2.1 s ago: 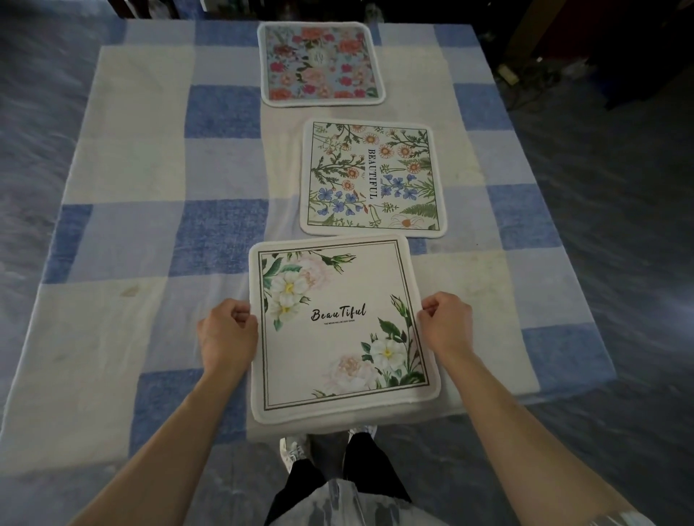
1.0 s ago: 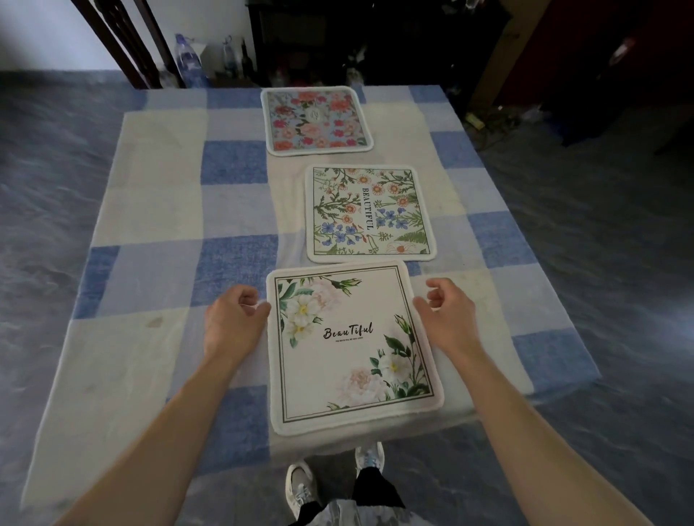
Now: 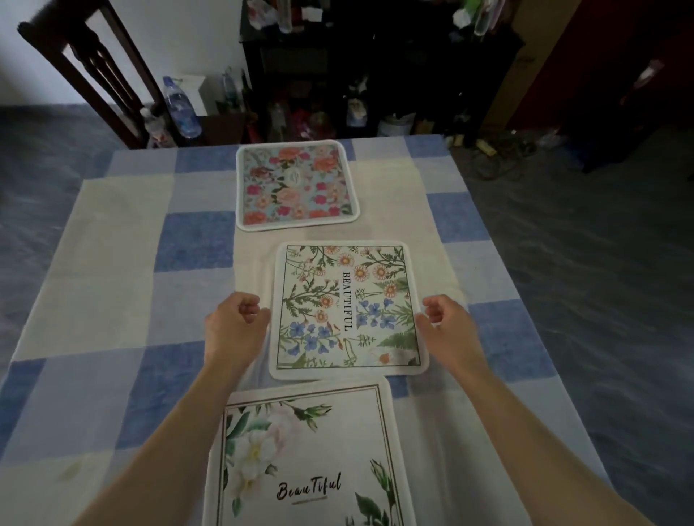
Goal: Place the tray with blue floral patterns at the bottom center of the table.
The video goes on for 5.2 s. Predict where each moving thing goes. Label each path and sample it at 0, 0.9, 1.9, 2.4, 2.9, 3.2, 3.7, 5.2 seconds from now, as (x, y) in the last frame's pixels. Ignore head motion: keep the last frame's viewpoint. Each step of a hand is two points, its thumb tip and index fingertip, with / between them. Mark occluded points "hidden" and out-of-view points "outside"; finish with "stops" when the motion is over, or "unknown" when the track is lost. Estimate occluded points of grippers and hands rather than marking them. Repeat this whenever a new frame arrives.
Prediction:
white square mat with blue flowers and orange daisies: (347, 305) (346, 303) (344, 297) (337, 294) (407, 339) (446, 346) (524, 316) (542, 205)
left hand: (263, 307)/(257, 300) (280, 299)/(276, 296) (272, 289)/(275, 286) (248, 288)/(249, 284) (305, 349)/(309, 346) (341, 357)/(344, 354) (440, 324)/(444, 319) (526, 267)/(524, 263)
right hand: (418, 313)/(425, 300) (410, 303)/(417, 303) (417, 291)/(418, 292) (419, 280)/(422, 283) (482, 304)/(485, 308) (526, 303)/(530, 309) (579, 277)/(583, 284) (527, 149)/(536, 149)

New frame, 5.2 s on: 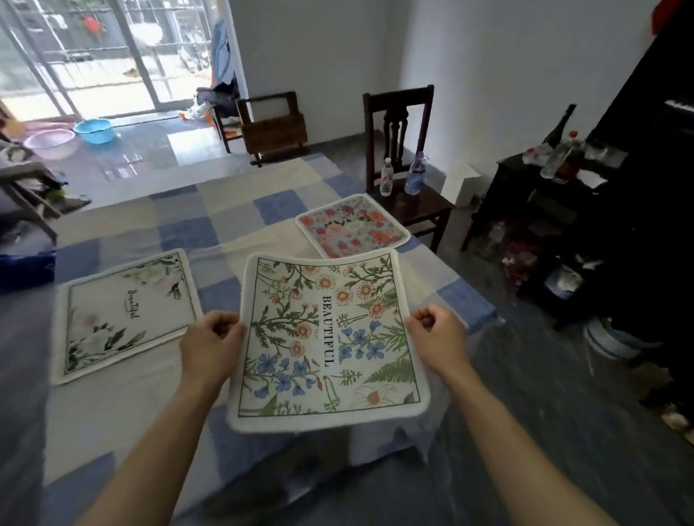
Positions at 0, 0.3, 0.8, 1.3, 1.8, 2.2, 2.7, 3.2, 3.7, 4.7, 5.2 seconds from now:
white square mat with blue flowers and orange daisies: (327, 336) (298, 321) (268, 297) (272, 300) (283, 326) (286, 332) (283, 333) (283, 333) (283, 334) (281, 330) (286, 334)
left hand: (243, 325)/(244, 321) (213, 321)/(213, 318) (189, 311)/(186, 308) (200, 327)/(196, 324) (221, 351)/(220, 348) (227, 355)/(218, 353) (246, 303)/(247, 302) (261, 297)/(263, 292) (253, 288)/(257, 287) (214, 347)/(216, 342) (220, 363)/(220, 359)
right hand: (406, 317)/(409, 323) (371, 297)/(373, 302) (335, 267)/(338, 270) (327, 271)/(330, 271) (335, 301)/(338, 302) (341, 311)/(340, 307) (352, 326)/(354, 323) (337, 360)/(335, 369) (336, 376)/(330, 378) (330, 293)/(330, 294) (331, 289)/(331, 291)

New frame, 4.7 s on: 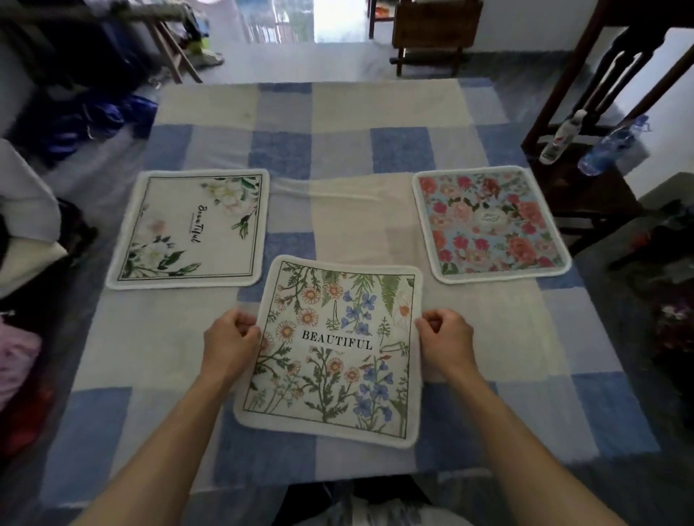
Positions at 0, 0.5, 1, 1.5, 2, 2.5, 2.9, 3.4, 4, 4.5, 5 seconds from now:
white square mat with blue flowers and orange daisies: (336, 344) (341, 351) (351, 361) (352, 361) (347, 364) (349, 358) (340, 353) (340, 358) stops
left hand: (256, 327)/(259, 325) (256, 347)/(257, 344) (269, 360)/(269, 357) (273, 363)/(271, 365) (266, 373)/(261, 380) (271, 363)/(265, 369) (261, 356)/(254, 365) (260, 365)/(255, 372) (264, 356)/(259, 341) (262, 361)/(261, 359) (261, 358)/(260, 356)
right hand: (419, 318)/(418, 321) (422, 313)/(421, 317) (431, 326)/(430, 326) (431, 358)/(435, 359) (431, 357)/(433, 354) (437, 356)/(435, 354) (428, 350)/(427, 348) (429, 352)/(427, 351) (415, 349)/(421, 341) (423, 346)/(420, 340) (425, 350)/(421, 345)

